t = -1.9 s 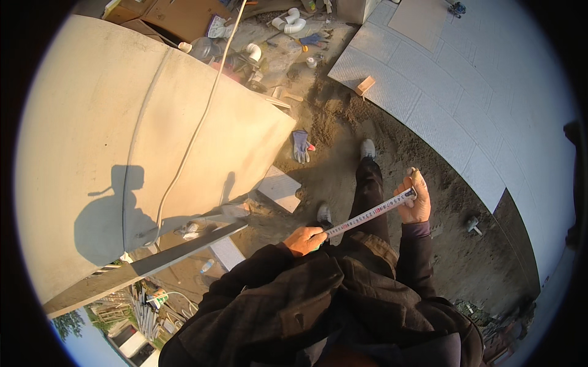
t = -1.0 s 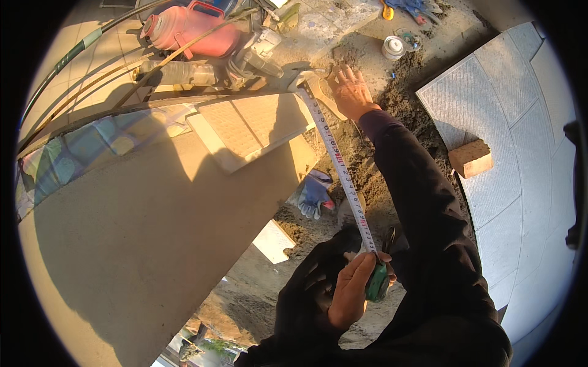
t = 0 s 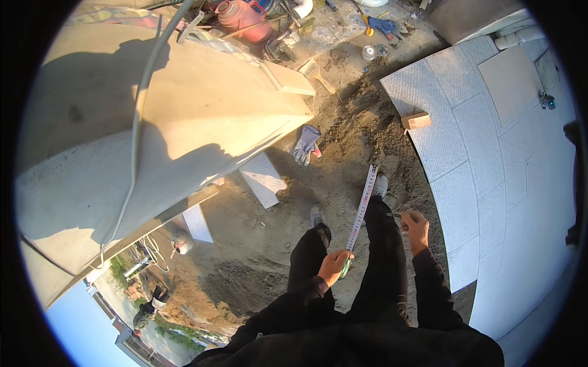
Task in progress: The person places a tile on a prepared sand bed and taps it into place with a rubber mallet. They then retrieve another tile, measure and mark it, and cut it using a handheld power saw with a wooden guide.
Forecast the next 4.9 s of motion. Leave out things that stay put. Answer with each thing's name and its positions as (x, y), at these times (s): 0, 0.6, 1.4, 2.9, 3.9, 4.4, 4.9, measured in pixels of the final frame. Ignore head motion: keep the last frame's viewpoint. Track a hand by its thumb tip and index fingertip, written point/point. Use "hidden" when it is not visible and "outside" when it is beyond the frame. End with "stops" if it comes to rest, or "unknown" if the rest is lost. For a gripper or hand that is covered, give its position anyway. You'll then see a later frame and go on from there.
green tape measure: (345, 266) (262, 307) (218, 297) (201, 238) stops
dark marking pen: (395, 215) (270, 268) (164, 251) (185, 211) (176, 206) stops
left hand: (346, 252)/(352, 258) (256, 298)/(262, 299) (212, 290)/(217, 291) (200, 237)/(203, 237) stops
right hand: (404, 215)/(404, 214) (273, 263)/(275, 264) (157, 243)/(161, 246) (187, 214)/(187, 212) (177, 210)/(180, 206) (169, 203)/(176, 199) (176, 206)/(178, 204)

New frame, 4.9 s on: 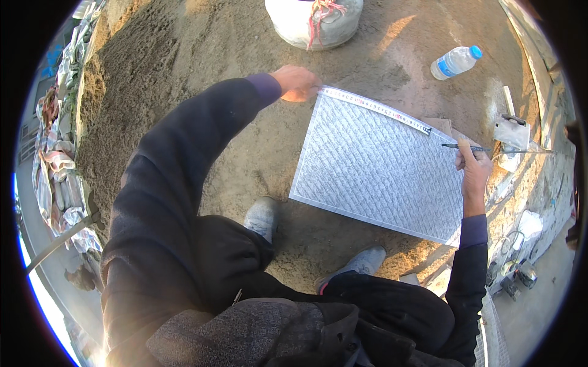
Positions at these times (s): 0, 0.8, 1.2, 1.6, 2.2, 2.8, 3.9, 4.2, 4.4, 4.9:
green tape measure: (313, 89) (311, 89) (306, 87) (304, 86) (304, 86) (304, 86) (267, 188) (269, 187) stops
dark marking pen: (464, 147) (462, 145) (450, 139) (447, 137) (447, 137) (445, 134) (437, 225) stops
left hand: (316, 91)/(311, 91) (317, 90)/(310, 90) (312, 89)/(308, 89) (311, 88)/(305, 89) (311, 88)/(306, 89) (310, 89)/(306, 89) (284, 191)/(281, 190) stops
right hand: (462, 141)/(459, 145) (458, 138)/(455, 140) (450, 134)/(446, 135) (441, 130)/(439, 130) (437, 129)/(435, 129) (436, 128)/(435, 129) (437, 221)/(435, 214) stops

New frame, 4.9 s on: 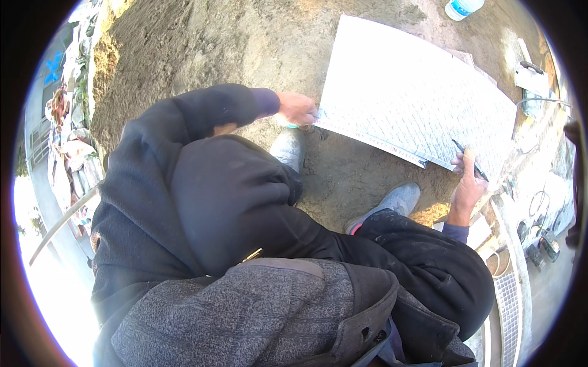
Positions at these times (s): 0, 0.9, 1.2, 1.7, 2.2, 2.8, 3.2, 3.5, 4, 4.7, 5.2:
green tape measure: (297, 122) (284, 122) (283, 121) (284, 122) (277, 122) (379, 100) (459, 122) (531, 198) (516, 224) stops
dark marking pen: (469, 160) (444, 175) (440, 174) (439, 172) (466, 179) (445, 122) (474, 101) (523, 190) hidden hidden hidden
left hand: (312, 122)/(306, 121) (305, 120)/(294, 120) (306, 120)/(296, 120) (308, 121)/(296, 122) (304, 122)/(300, 123) (404, 64)/(399, 92) (415, 64)/(412, 98) (373, 74)/(370, 104) (301, 69)/(296, 77) (297, 93)/(300, 98) (296, 43)/(296, 34)
right hand: (469, 152)/(466, 150) (437, 168)/(436, 166) (434, 166)/(434, 164) (433, 165)/(434, 162) (462, 170)/(461, 165) (406, 143)/(448, 109) (436, 133)/(467, 106) (524, 199)/(530, 199) (521, 164)/(525, 168) (491, 126)/(488, 143) (455, 222)/(451, 220)

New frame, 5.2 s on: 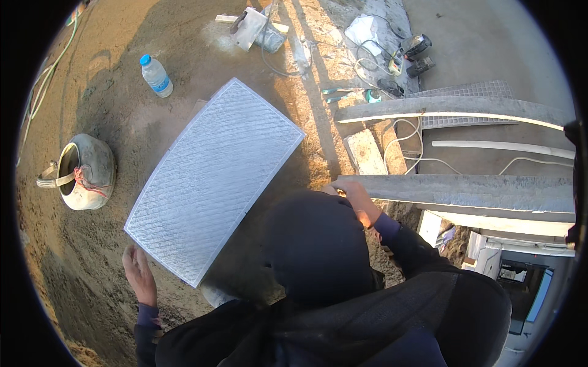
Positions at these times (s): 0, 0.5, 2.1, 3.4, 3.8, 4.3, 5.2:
long gray straightedge board: (464, 195) (491, 193) (496, 96) (420, 87) stops
left hand: (139, 251)/(133, 244) (237, 234)/(235, 225) (224, 215)/(227, 219) (226, 217)/(230, 221) (164, 276)/(171, 276) (203, 350)/(209, 348) (185, 324)/(191, 322)
right hand: (325, 189)/(326, 188) (456, 212)/(456, 233) (513, 81)/(513, 78) (450, 110)/(455, 102) (300, 13)/(299, 18) (282, 5)/(278, 11) (281, 7)/(270, 13)

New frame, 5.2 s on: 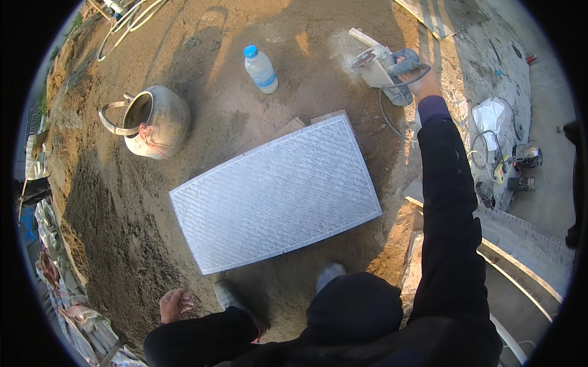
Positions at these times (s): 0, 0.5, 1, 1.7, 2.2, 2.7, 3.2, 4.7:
short wooden guide strip: (365, 39) (365, 39) (384, 54) (392, 52) (435, 61) (346, 129) (221, 221) (247, 201)
handheld power saw: (393, 72) (392, 68) (392, 68) (392, 68) (392, 68) (392, 68) (392, 68) (415, 226)
left hand: (176, 290)/(183, 291) (215, 217)/(216, 208) (342, 179)/(338, 154) (344, 181)/(339, 158) (345, 177)/(341, 154) (323, 171)/(320, 158) (222, 223)/(227, 227) (250, 210)/(239, 220)
right hand: (422, 53)/(408, 54) (412, 55)/(403, 60) (419, 81)/(425, 79) (424, 81)/(426, 77) (454, 94)/(456, 95) (339, 211)/(336, 203) (429, 80)/(419, 86) (448, 239)/(446, 220)

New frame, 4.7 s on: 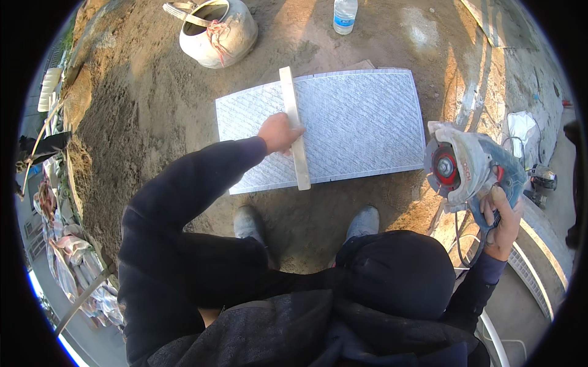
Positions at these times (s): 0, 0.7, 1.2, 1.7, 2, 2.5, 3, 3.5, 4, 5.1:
short wooden guide strip: (295, 128) (313, 129) (314, 129) (316, 129) (316, 129) (316, 129) (316, 129) (294, 106) (317, 135) (297, 136)
handheld power saw: (470, 170) (422, 218) stops
left hand: (304, 131)/(287, 142) (323, 130)/(306, 139) (324, 129)/(309, 138) (325, 129)/(310, 138) (325, 129)/(310, 139) (326, 129)/(310, 138) (325, 130)/(310, 138) (300, 104)/(289, 112) (310, 132)/(292, 142) (308, 130)/(288, 141)
right hand: (497, 185)/(493, 173) (428, 230)/(431, 225) (422, 234)/(424, 226) (422, 236)/(424, 229) (422, 235)/(424, 228) (422, 235)/(422, 230) (418, 239)/(419, 233) (412, 246)/(413, 240) (415, 244)/(417, 237) (419, 234)/(422, 228)

